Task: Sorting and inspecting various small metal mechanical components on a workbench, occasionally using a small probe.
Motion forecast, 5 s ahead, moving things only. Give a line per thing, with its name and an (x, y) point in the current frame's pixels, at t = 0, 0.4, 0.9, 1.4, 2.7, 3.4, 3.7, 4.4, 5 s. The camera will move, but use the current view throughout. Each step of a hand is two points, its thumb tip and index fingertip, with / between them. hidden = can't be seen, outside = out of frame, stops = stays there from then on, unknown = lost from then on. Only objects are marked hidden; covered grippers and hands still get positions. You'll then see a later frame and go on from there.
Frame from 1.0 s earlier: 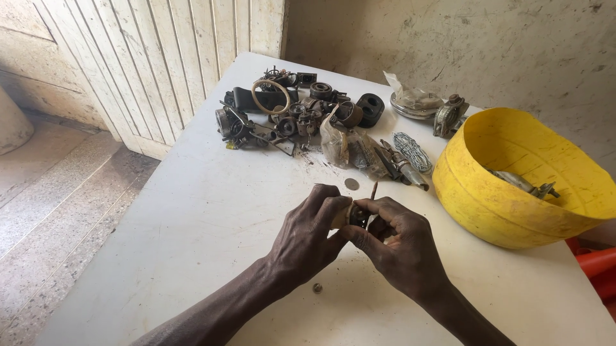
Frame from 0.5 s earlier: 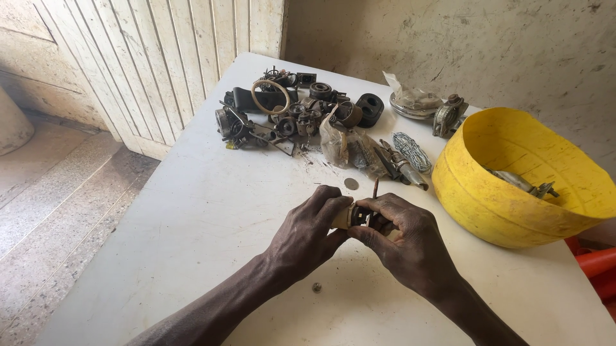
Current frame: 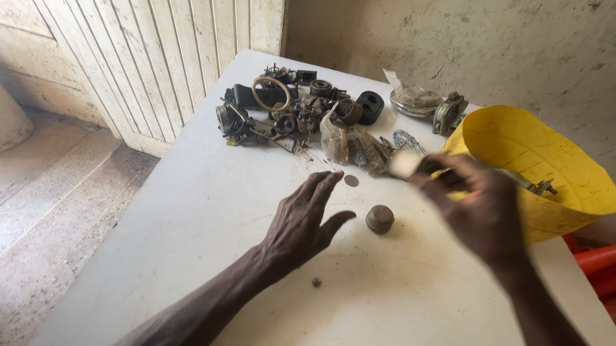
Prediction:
metal component with white cylinder: (420, 167) (544, 146) hidden hidden hidden hidden hidden hidden hidden
round metal cup: (380, 219) (380, 219) (380, 219) (380, 219) (398, 196) (482, 154) hidden hidden hidden
left hand: (355, 214)/(341, 173) (345, 237)/(325, 237) (320, 297)/(318, 273) (330, 232)/(338, 229) (340, 245)/(340, 234) (354, 214)/(337, 220) (342, 202)/(334, 219) (341, 209)/(340, 224) (339, 211)/(342, 219)
right hand: (415, 180)/(424, 158) (539, 149)/(563, 139) (526, 170)/(521, 167) (399, 208)/(393, 196) (405, 170)/(381, 195) (493, 132)/(468, 134) (513, 161)/(507, 171) (498, 162)/(499, 168) (514, 147)/(511, 145)

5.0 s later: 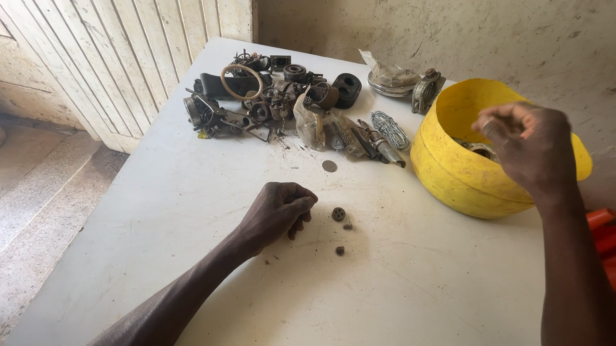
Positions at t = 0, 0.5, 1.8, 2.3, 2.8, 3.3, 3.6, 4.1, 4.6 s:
left hand: (312, 201)/(317, 208) (310, 198)/(315, 198) (296, 189)/(306, 179) (332, 235)/(353, 194) (357, 233)/(354, 223) (333, 259)/(329, 269) (323, 258)/(340, 259) (327, 254)/(346, 253) (331, 250)/(349, 250)
right hand: (482, 122)/(479, 121) (339, 219)/(340, 200) (325, 217)/(318, 211) (331, 209)/(333, 227) (384, 167)/(380, 177) (511, 125)/(506, 116) (513, 129)/(510, 120) (520, 139)/(513, 123) (505, 145)/(492, 129)

